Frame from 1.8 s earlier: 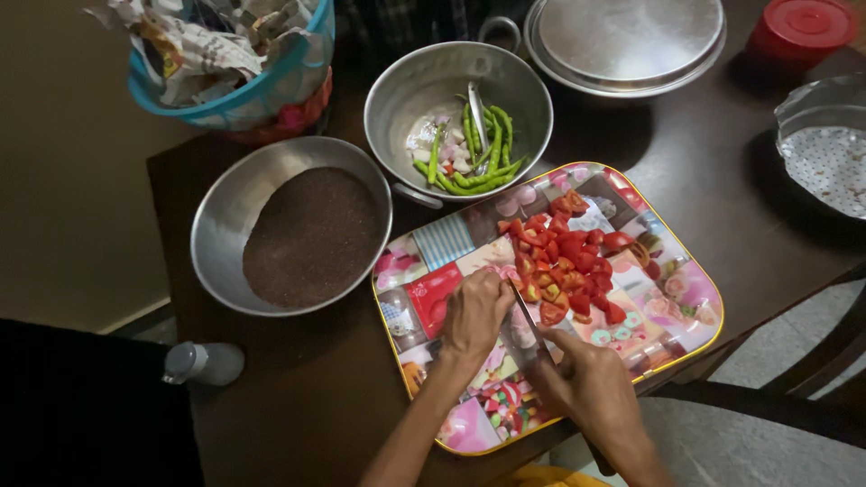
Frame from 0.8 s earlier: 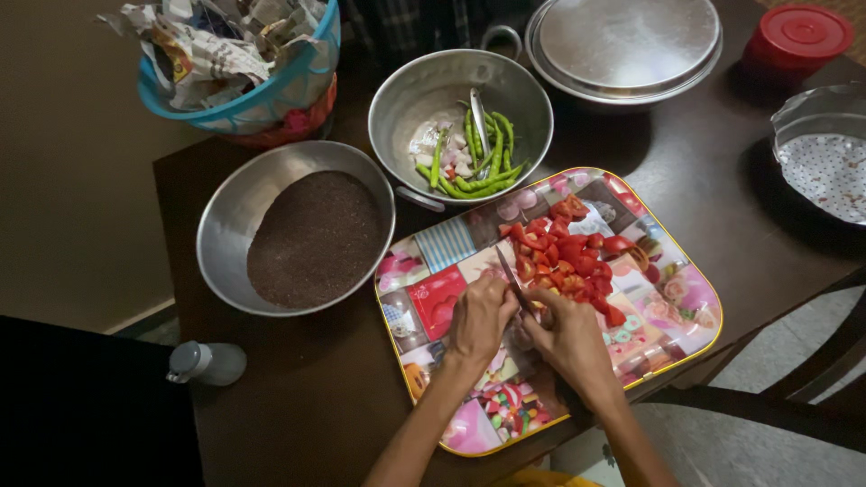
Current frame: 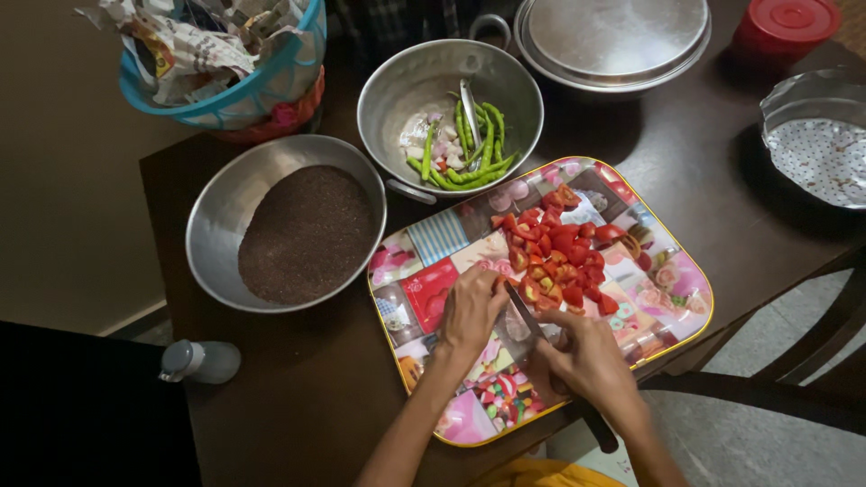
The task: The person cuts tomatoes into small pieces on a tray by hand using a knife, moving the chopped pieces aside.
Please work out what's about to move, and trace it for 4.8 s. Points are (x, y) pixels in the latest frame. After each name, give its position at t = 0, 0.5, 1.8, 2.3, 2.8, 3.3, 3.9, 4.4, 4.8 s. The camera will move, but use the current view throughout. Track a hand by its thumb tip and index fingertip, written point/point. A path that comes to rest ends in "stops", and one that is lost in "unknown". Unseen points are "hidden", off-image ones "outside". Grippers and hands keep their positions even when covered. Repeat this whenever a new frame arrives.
black-handled kitchen knife: (552, 354) (557, 348) (552, 353) (535, 336) (536, 335) (532, 326) (532, 329) (537, 338) (543, 349)
orange-red tomato piece: (499, 281) (508, 282) (481, 302) (491, 283) stops
left hand: (500, 288)/(496, 284) (498, 287)/(502, 274) (477, 310)/(473, 297) (485, 291)/(488, 282) (491, 292)/(490, 282) (493, 293)/(491, 284) (493, 296)/(495, 289) (495, 296)/(495, 286) (491, 289)/(486, 283)
right hand: (541, 343)/(542, 317) (549, 340)/(549, 317) (544, 344)/(541, 317) (525, 329)/(525, 301) (529, 328)/(529, 301) (522, 317)/(521, 289) (522, 321)/(521, 294) (529, 331)/(528, 308) (532, 340)/(531, 315)

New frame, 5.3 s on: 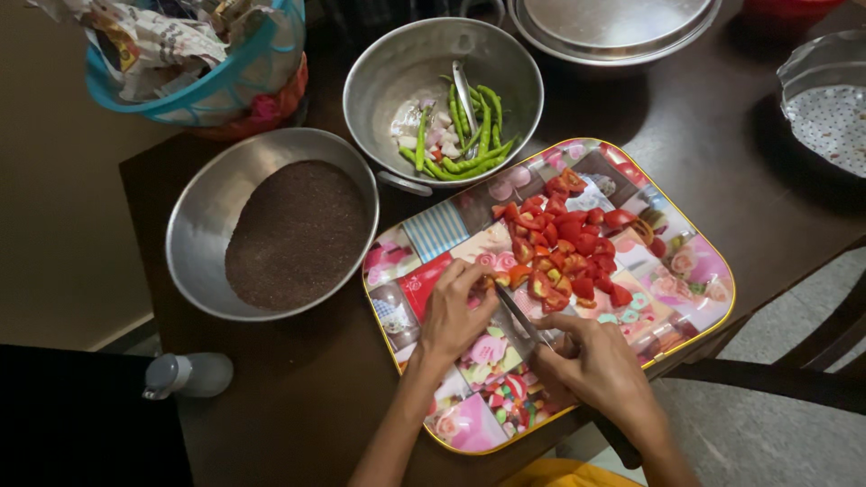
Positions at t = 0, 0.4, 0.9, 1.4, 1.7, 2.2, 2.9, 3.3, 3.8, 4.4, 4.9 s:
black-handled kitchen knife: (553, 357) (553, 357) (552, 355) (553, 356) (553, 357) (557, 350) (569, 366) (566, 371) (565, 366) (557, 353) (563, 316)
tomato wedge: hidden hidden hidden hidden hidden (536, 287) (522, 284) (503, 297) (503, 292) (501, 300) (502, 286)
left hand: (490, 291)/(490, 272) (485, 289)/(485, 285) (482, 287)/(483, 279) (482, 288)/(484, 278) (484, 289)/(485, 277) (479, 279)/(478, 258) (512, 318)/(507, 285) (512, 316)/(508, 282) (498, 300)/(505, 286) (501, 311)/(496, 302) (493, 298)/(494, 287)
right hand: (537, 349)/(541, 326) (538, 351)/(539, 330) (537, 348)/(538, 326) (539, 346)/(539, 326) (539, 344)/(536, 326) (541, 335)/(537, 314) (562, 365)/(558, 342) (554, 369)/(554, 346) (554, 359)/(557, 339) (544, 345)/(538, 315) (549, 313)/(550, 278)

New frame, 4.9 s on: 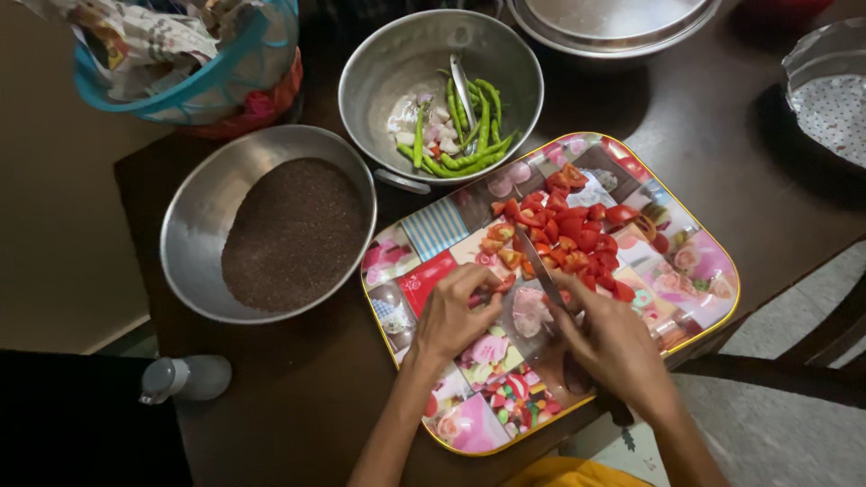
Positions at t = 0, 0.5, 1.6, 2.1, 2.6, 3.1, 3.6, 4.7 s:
black-handled kitchen knife: (567, 314) (561, 318) (537, 309) (537, 316) (543, 328) (564, 350) (618, 327) (622, 309)
left hand: (495, 297)/(496, 286) (498, 296)/(496, 284) (495, 287)/(494, 277) (494, 286)/(495, 276) (496, 290)/(499, 278) (478, 277)/(479, 259) (535, 297)/(528, 284) (533, 320)/(508, 288)
right hand: (552, 312)/(553, 275) (555, 333)/(550, 278) (543, 337)/(526, 277) (546, 354)/(525, 280) (552, 371)/(526, 286) (551, 368)/(539, 315) (611, 343)/(586, 283) (605, 312)/(592, 269)

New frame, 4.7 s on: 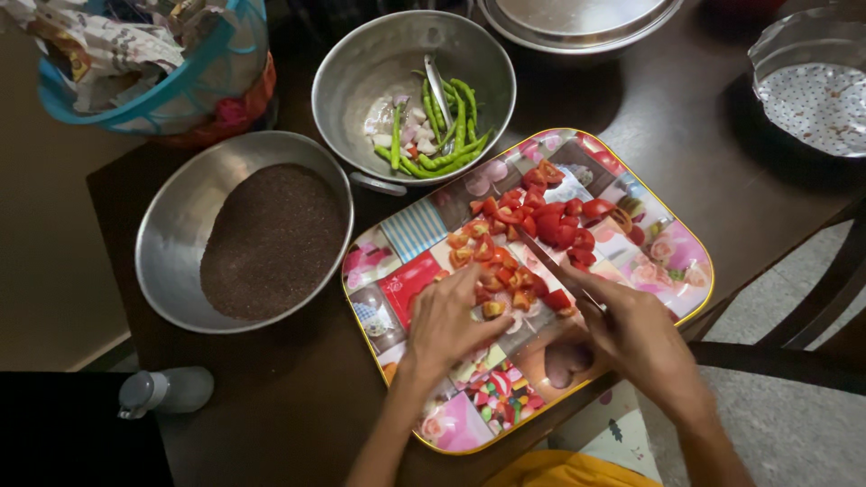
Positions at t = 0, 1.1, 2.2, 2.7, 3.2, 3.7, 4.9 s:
black-handled kitchen knife: (593, 303) (593, 318) (534, 318) (559, 321) (550, 327) (545, 332) (523, 309)
pile of chopped tomatoes: (541, 237) (542, 236) (553, 234) stops
left hand: (509, 318)/(483, 287) (457, 259)/(464, 245) (484, 229)/(494, 210) (506, 230)/(516, 211) (495, 274)/(493, 258) (483, 295)/(461, 270) (487, 287)/(484, 271)
right hand: (577, 307)/(563, 265) (574, 314)/(560, 292) (524, 315)/(522, 277) (560, 318)/(550, 275) (548, 326)/(539, 284) (542, 328)/(531, 283) (514, 313)/(503, 270)

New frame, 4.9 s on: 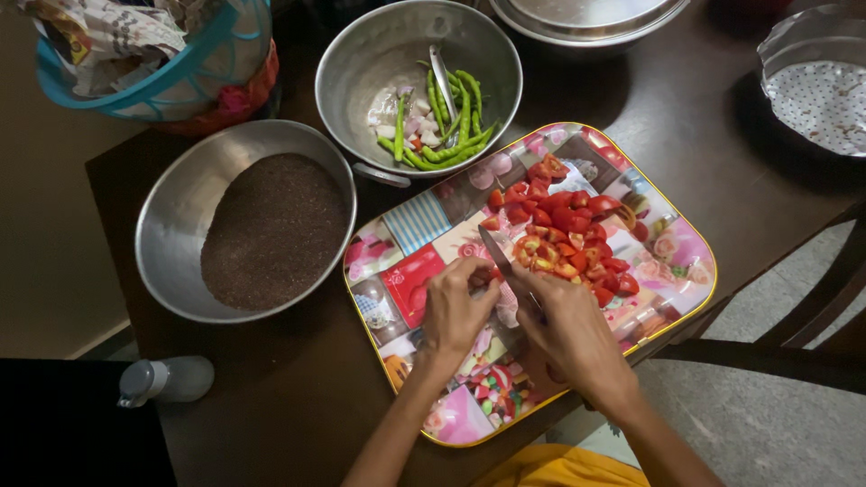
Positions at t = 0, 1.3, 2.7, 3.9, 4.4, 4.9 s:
black-handled kitchen knife: (532, 304) (525, 306) (528, 315) (556, 309) (635, 245) (657, 234)
left hand: (494, 281)/(492, 266) (490, 280)/(488, 267) (484, 277)/(479, 264) (474, 273)/(472, 252) (500, 277)/(506, 250) (500, 277)/(511, 258)
right hand: (522, 309)/(512, 265) (519, 310)/(509, 273) (518, 315)/(507, 283) (551, 311)/(549, 265) (628, 249)/(617, 216) (639, 230)/(620, 208)

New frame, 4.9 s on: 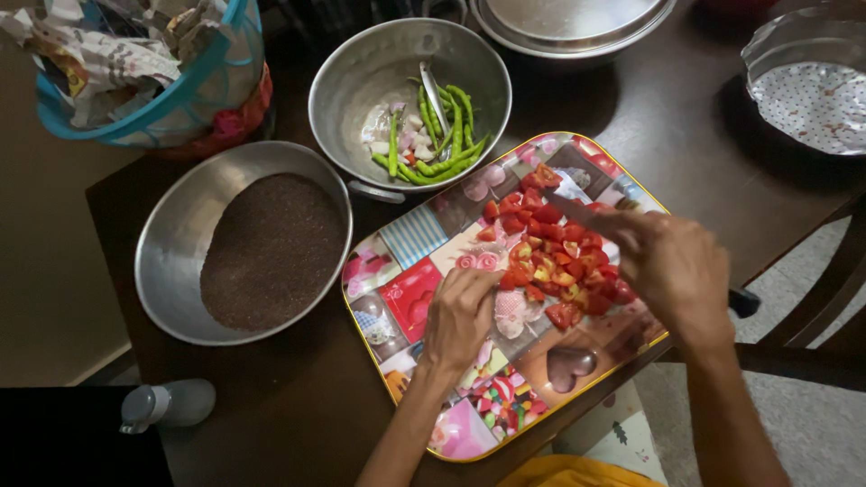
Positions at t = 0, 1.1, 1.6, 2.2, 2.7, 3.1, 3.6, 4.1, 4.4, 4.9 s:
black-handled kitchen knife: (639, 243) (628, 242) (580, 263) (544, 321) (552, 328) (541, 341) (536, 338) (537, 337) (536, 333) (529, 337)
dark red tomato chunk: (513, 277) hidden (455, 277) (455, 286) (464, 294) (456, 294) (465, 289) (467, 290) (479, 286) (481, 284)
left hand: (487, 291)/(497, 272) (505, 294)/(509, 263) (460, 276)/(455, 246) (449, 274)/(445, 254) (484, 302)/(469, 274) (465, 317)/(462, 279) (469, 299)/(463, 285) (467, 299)/(465, 273) (480, 294)/(480, 278) (482, 293)/(481, 279)
right hand: (620, 240)/(601, 218) (606, 237)/(571, 227) (567, 276)/(525, 251) (538, 323)/(529, 294) (548, 328)/(539, 295) (537, 337)/(529, 305) (531, 336)/(527, 302) (532, 336)/(527, 299) (532, 333)/(529, 296) (525, 336)/(519, 299)

